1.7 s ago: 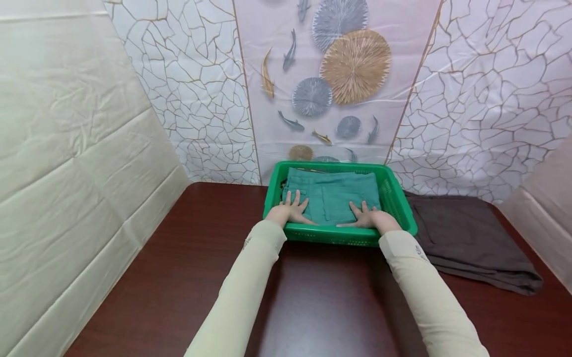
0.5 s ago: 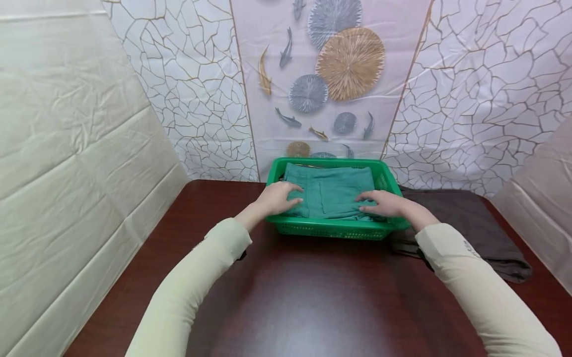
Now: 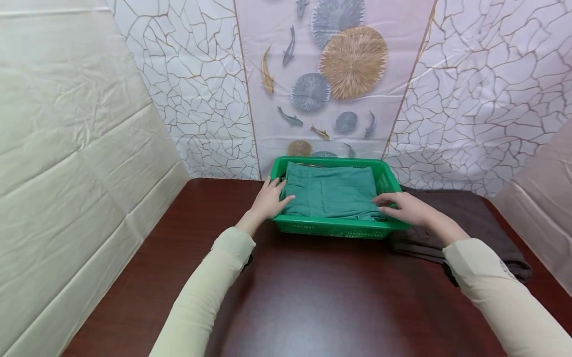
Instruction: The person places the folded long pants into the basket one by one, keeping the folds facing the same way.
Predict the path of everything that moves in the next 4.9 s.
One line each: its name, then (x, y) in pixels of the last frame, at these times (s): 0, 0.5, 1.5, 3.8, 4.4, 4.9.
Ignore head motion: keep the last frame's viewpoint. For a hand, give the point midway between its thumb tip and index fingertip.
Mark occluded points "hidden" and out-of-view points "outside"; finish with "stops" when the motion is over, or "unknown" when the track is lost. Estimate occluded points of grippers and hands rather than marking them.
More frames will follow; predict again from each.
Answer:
folded dark brown pants: (467, 224) (467, 224) (462, 230) (459, 290) (435, 295) (410, 295)
right hand: (379, 205) (394, 201) (416, 229) (470, 278) (449, 284) (421, 282)

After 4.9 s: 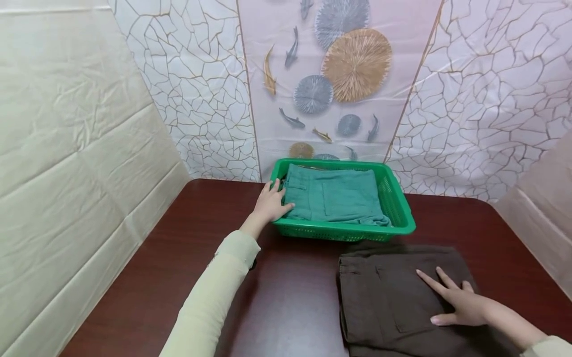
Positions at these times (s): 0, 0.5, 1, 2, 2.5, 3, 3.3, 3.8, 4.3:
folded dark brown pants: (413, 301) (414, 301) (400, 300) (340, 297) stops
right hand: (423, 288) (463, 304) (448, 304) (380, 297) (382, 271) (407, 261) (416, 263) (424, 274) (417, 280)

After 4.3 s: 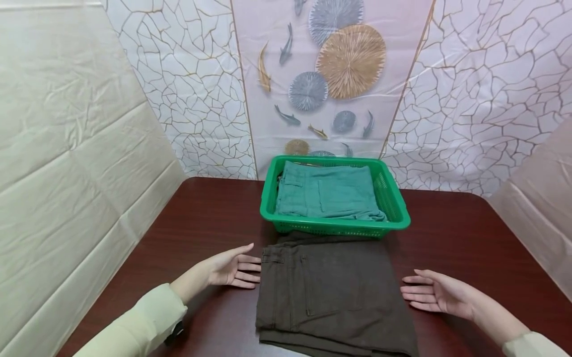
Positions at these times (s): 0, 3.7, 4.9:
folded dark brown pants: (334, 292) (346, 239) (339, 194)
left hand: (263, 253) (280, 206) (289, 167)
right hand: (412, 274) (405, 221) (388, 171)

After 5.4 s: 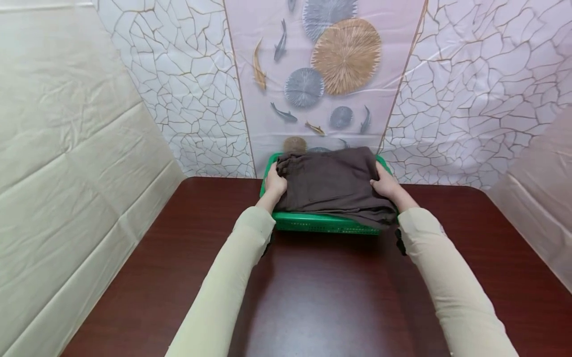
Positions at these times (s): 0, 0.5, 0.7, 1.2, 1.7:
left hand: (285, 167) (308, 167) (320, 184) (318, 194) (319, 197)

